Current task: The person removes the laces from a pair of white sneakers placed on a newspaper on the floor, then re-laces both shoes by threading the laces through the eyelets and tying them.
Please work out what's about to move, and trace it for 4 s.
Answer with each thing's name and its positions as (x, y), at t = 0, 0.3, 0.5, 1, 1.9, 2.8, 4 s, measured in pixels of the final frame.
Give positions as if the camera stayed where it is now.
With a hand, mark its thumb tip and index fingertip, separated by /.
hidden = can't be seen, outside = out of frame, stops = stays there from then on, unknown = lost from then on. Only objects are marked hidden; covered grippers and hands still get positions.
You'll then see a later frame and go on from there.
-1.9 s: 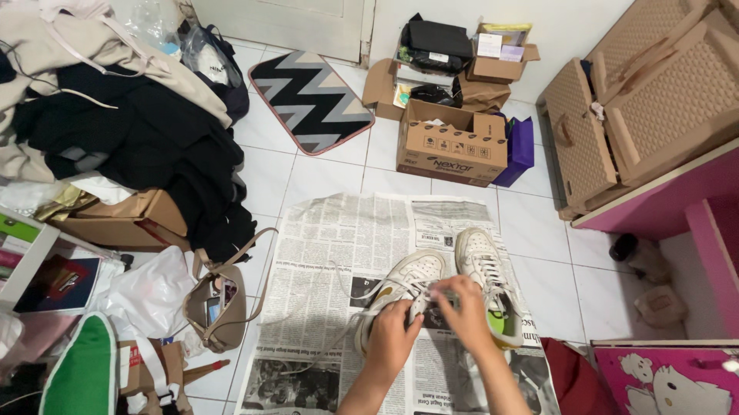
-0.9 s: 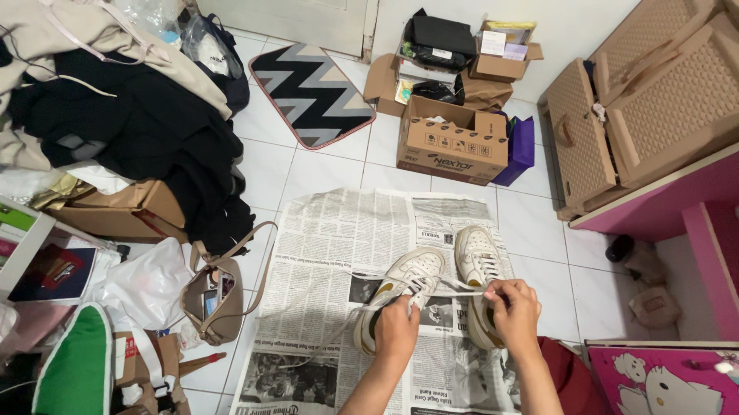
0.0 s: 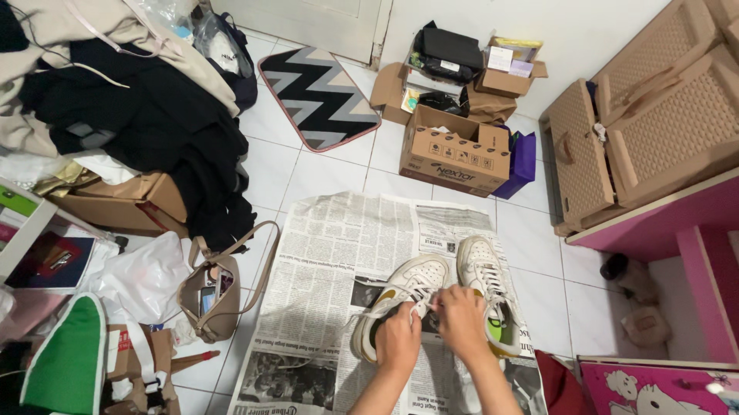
white shoelace: (418, 299) (441, 306) (451, 310) (418, 301) (456, 314) (418, 303) (423, 298)
right hand: (439, 307)/(437, 301) (479, 315)/(477, 311) (509, 328)/(501, 320) (427, 309)/(431, 301) (505, 333)/(509, 329) (426, 310)/(431, 302) (437, 306)/(438, 310)

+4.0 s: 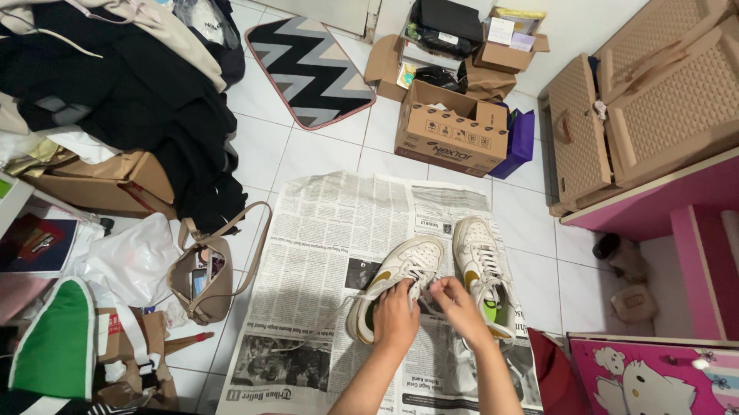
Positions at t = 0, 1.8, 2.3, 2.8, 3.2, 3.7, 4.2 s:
white sneaker with yellow swoosh: (398, 278) (410, 310) (407, 296) (407, 286) stops
white shoelace: (420, 280) (421, 214) (369, 238) (413, 272) (409, 265) (412, 268) (410, 272)
left hand: (415, 302)/(409, 281) (445, 248)/(459, 237) (276, 194)/(292, 177) (396, 269)/(387, 249) (408, 279)/(403, 270) (404, 268)/(399, 268) (405, 274)/(399, 267)
right hand: (434, 289)/(435, 292) (491, 214)/(478, 212) (447, 264)/(435, 260) (419, 277)/(423, 279) (413, 274)/(418, 270) (423, 277)/(427, 276) (419, 277)/(427, 271)

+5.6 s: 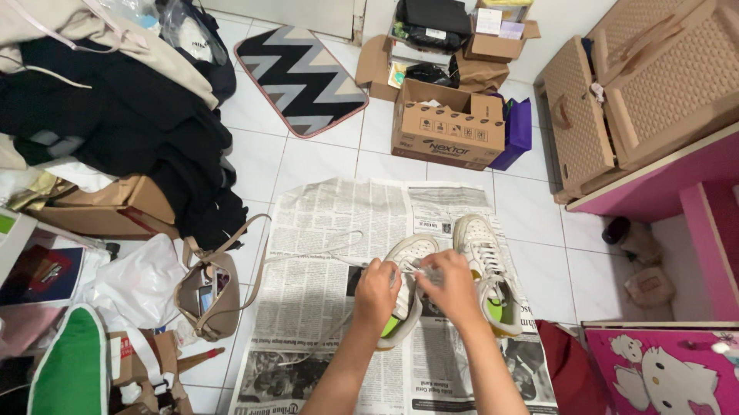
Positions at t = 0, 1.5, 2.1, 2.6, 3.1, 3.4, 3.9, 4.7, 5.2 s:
white shoelace: (409, 270) (403, 270) (398, 270) (445, 288) (420, 281) (391, 269) (431, 271) (395, 272) (394, 274)
left hand: (400, 272)/(395, 269) (398, 272)/(392, 271) (386, 286)/(379, 272) stops
right hand: (423, 276)/(428, 264) (414, 278)/(418, 270) (413, 277)/(420, 273) (496, 308)/(504, 307) (446, 298)/(454, 291) (403, 277)/(408, 270) (472, 282)/(482, 288) (399, 283)/(403, 273) (402, 275)/(406, 272)

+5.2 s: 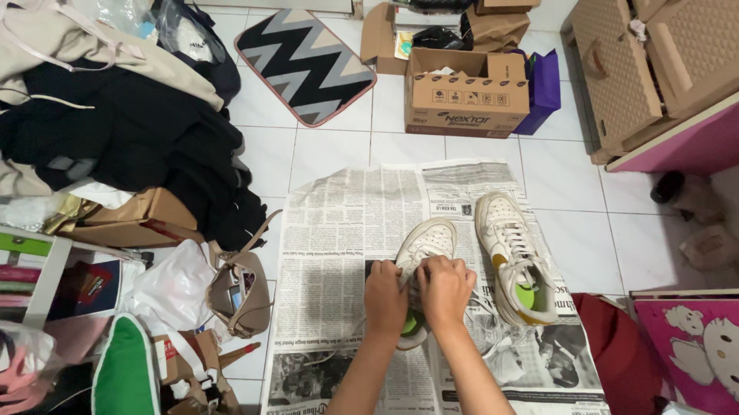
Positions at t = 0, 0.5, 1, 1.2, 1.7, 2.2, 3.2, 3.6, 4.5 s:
white sneaker with yellow swoosh: (418, 271) (418, 275) (416, 283) (419, 285) (417, 295) (412, 293) (416, 283) (405, 289) (406, 275)
white shoelace: (412, 269) (412, 270) (418, 269) (423, 271) (437, 273) (444, 266) (326, 271) (379, 271) (409, 262)
left hand: (405, 283)/(397, 273) (402, 283)/(396, 272) (400, 283)/(393, 274) (399, 282)/(392, 277) (406, 294)/(388, 284) (392, 285)/(383, 280) (300, 267)/(319, 252) (355, 249)/(351, 252) (450, 304)/(428, 272)
right hand: (421, 269)/(425, 266) (424, 273)/(426, 270) (429, 282)/(435, 280) (438, 279)/(443, 281) (454, 297)/(468, 274) (467, 264)/(480, 271) (323, 245)/(323, 236) (431, 254)/(436, 251) (444, 259)/(442, 256)

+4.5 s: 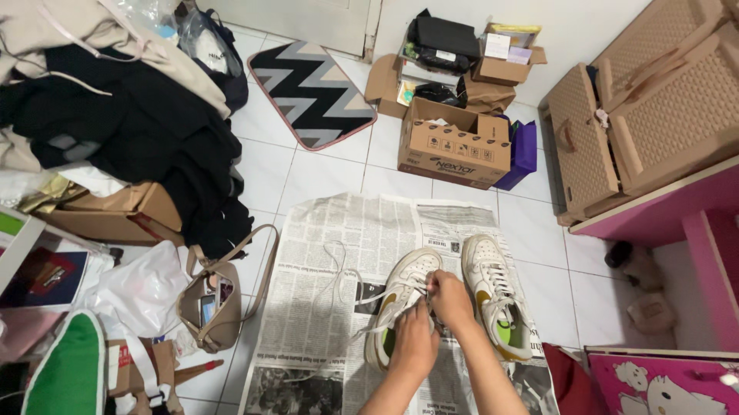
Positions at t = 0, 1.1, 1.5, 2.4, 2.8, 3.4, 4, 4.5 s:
white shoelace: (402, 287) (413, 286) (412, 286) (413, 281) (419, 284) (415, 277) (423, 284) (428, 275)
left hand: (439, 330)/(421, 297) (433, 324)/(427, 294) (430, 326)/(426, 298) (411, 290)/(400, 272) (435, 320)/(427, 324) (441, 326)/(424, 313) (438, 329)/(422, 325) (434, 326)/(421, 326)
right hand: (435, 287)/(433, 285) (434, 294)/(434, 293) (433, 292)/(432, 291) (434, 284)/(438, 284) (438, 289)/(437, 288) (434, 279)/(435, 277) (443, 284)/(439, 281) (446, 261)/(445, 266)

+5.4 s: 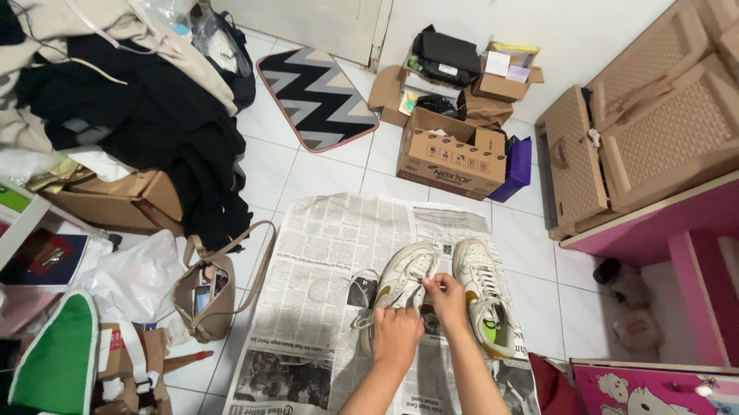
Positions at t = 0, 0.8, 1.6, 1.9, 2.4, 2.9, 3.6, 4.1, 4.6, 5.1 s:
white shoelace: (415, 279) (422, 279) (465, 274) (476, 288) (417, 278) (416, 278) (418, 279) (452, 281) (446, 295) (415, 280)
left hand: (422, 321)/(410, 321) (422, 318)/(410, 321) (420, 315)/(408, 322) (423, 316)/(408, 322) (388, 313)/(371, 304) (397, 329)/(388, 336) (437, 332)/(419, 319) (428, 321)/(415, 322) (426, 320)/(410, 317) (424, 320)/(409, 295)
right hand: (426, 277)/(429, 282) (443, 280)/(447, 271) (530, 263)/(536, 261) (550, 296)/(551, 290) (437, 289)/(435, 278) (430, 285)/(432, 283) (436, 283)/(437, 283) (497, 283)/(499, 282) (481, 310)/(486, 304) (426, 279)/(431, 282)

